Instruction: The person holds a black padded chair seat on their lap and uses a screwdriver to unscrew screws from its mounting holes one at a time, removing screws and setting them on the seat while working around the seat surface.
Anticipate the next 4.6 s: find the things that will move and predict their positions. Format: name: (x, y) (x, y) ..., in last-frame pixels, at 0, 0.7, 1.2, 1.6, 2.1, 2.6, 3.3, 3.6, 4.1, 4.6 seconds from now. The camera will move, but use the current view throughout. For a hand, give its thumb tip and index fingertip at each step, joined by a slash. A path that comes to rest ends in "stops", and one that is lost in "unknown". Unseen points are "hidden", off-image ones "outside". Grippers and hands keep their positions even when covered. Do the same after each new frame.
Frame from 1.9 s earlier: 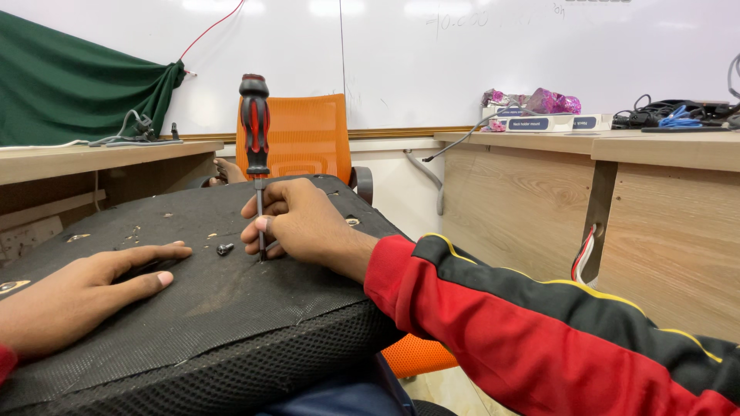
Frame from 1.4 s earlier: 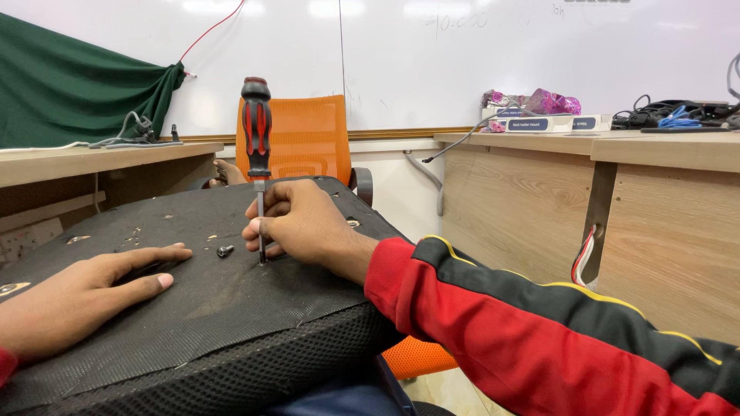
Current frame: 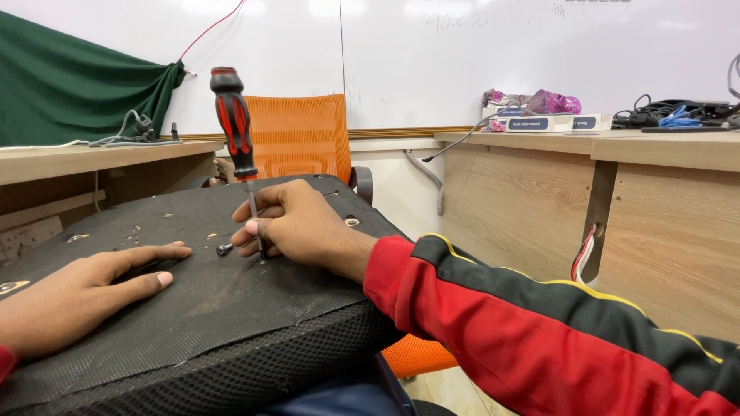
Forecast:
red and black screwdriver: (243, 162) (248, 161) (256, 160) (255, 162) (249, 160) (255, 163) (254, 161) (253, 160) (252, 163) (260, 164)
right hand: (248, 221)/(238, 219) (248, 213)/(238, 210) (253, 216)/(243, 214) (255, 212)/(250, 213) (249, 217)/(255, 213) (251, 213)/(251, 216) (253, 220)/(256, 218) (253, 218)/(253, 219) (250, 204)/(242, 205) (254, 206)/(247, 205)

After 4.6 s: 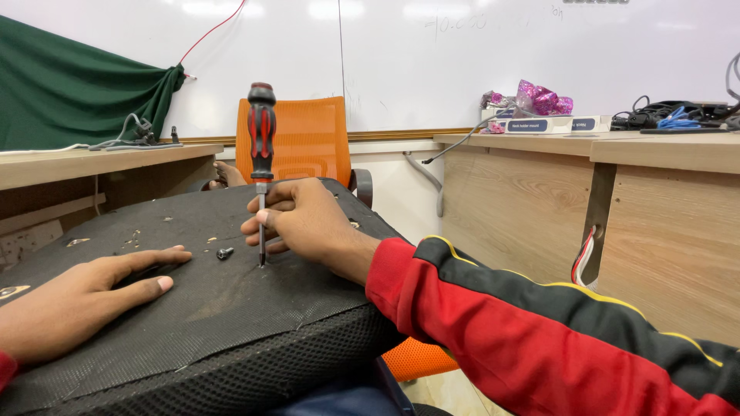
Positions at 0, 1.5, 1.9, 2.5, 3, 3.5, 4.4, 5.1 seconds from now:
right hand: (256, 210)/(248, 208) (253, 211)/(241, 210) (257, 215)/(245, 213) (257, 224)/(252, 226) (256, 213)/(245, 212) (253, 216)/(251, 211) (250, 221)/(238, 213) (254, 217)/(244, 216)

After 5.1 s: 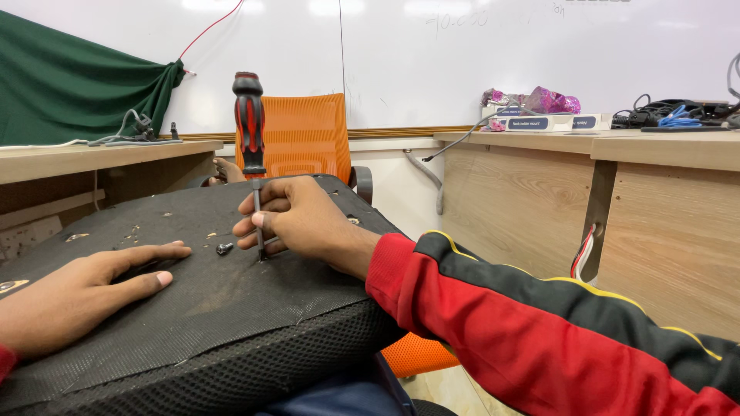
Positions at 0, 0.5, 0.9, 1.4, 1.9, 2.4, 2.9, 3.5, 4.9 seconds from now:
red and black screwdriver: (253, 162) (247, 160) (258, 162) (252, 161) (266, 157) (266, 157) (253, 157) (263, 145) (292, 176)
black padded chair seat: (208, 274) (208, 274) (208, 275) (209, 273) (208, 274) (207, 274) (205, 275) (205, 278) (181, 288)
left hand: (173, 277)/(183, 254) (171, 279)/(181, 256) (172, 279)/(181, 260) (172, 278)/(180, 251) (220, 259)/(223, 238) (230, 270)/(240, 257) (154, 281)/(152, 277) (95, 253)/(100, 258) (42, 249)/(11, 263)
right hand: (253, 212)/(243, 212) (254, 217)/(252, 214) (253, 221)/(257, 214) (249, 219)/(242, 214) (262, 213)/(256, 208) (264, 215)/(256, 208) (260, 217)/(250, 212) (267, 199)/(259, 202) (282, 213)/(276, 217)

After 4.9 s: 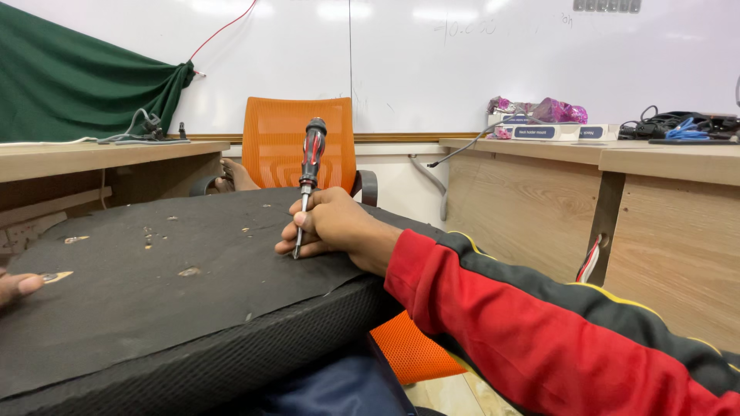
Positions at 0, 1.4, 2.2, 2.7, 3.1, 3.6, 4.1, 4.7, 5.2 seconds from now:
red and black screwdriver: (309, 177) (282, 180) (252, 166) (292, 167) (287, 170) (280, 168) (262, 168) (266, 169) (251, 167)
black padded chair seat: (199, 281) (233, 276) (229, 281) (234, 277) (224, 285) stops
small black screw: hidden hidden (208, 256) (234, 257) (238, 255) hidden hidden hidden hidden
left hand: (75, 238)/(45, 250) (202, 247)/(193, 241) (229, 273)/(215, 267) (253, 272)/(242, 269) (252, 269)/(243, 264) (246, 248)/(248, 253) (255, 279)/(259, 266) (259, 276)/(251, 268) (260, 276)/(258, 269)
right hand: (298, 212)/(292, 215) (265, 225)/(255, 224) (253, 224)/(246, 221) (279, 225)/(271, 220) (273, 221)/(268, 219) (269, 223)/(265, 221) (256, 232)/(269, 228) (257, 216)/(250, 207) (253, 224)/(251, 223)

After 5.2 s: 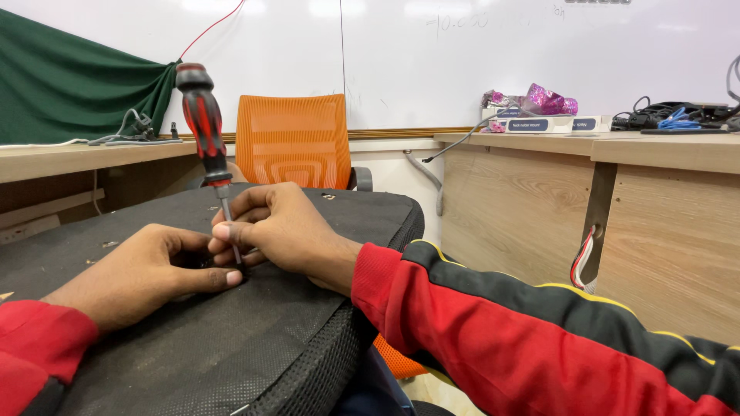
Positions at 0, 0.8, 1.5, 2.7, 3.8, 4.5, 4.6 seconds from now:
red and black screwdriver: (215, 166) (230, 169) (202, 169) (222, 167) (201, 170) (223, 167) (227, 166)
left hand: (232, 280)/(231, 272) (238, 280)/(230, 272) (237, 277)/(229, 270) (233, 281)/(227, 272) (235, 278)/(237, 268) (236, 281)/(240, 266) (238, 279)/(244, 264)

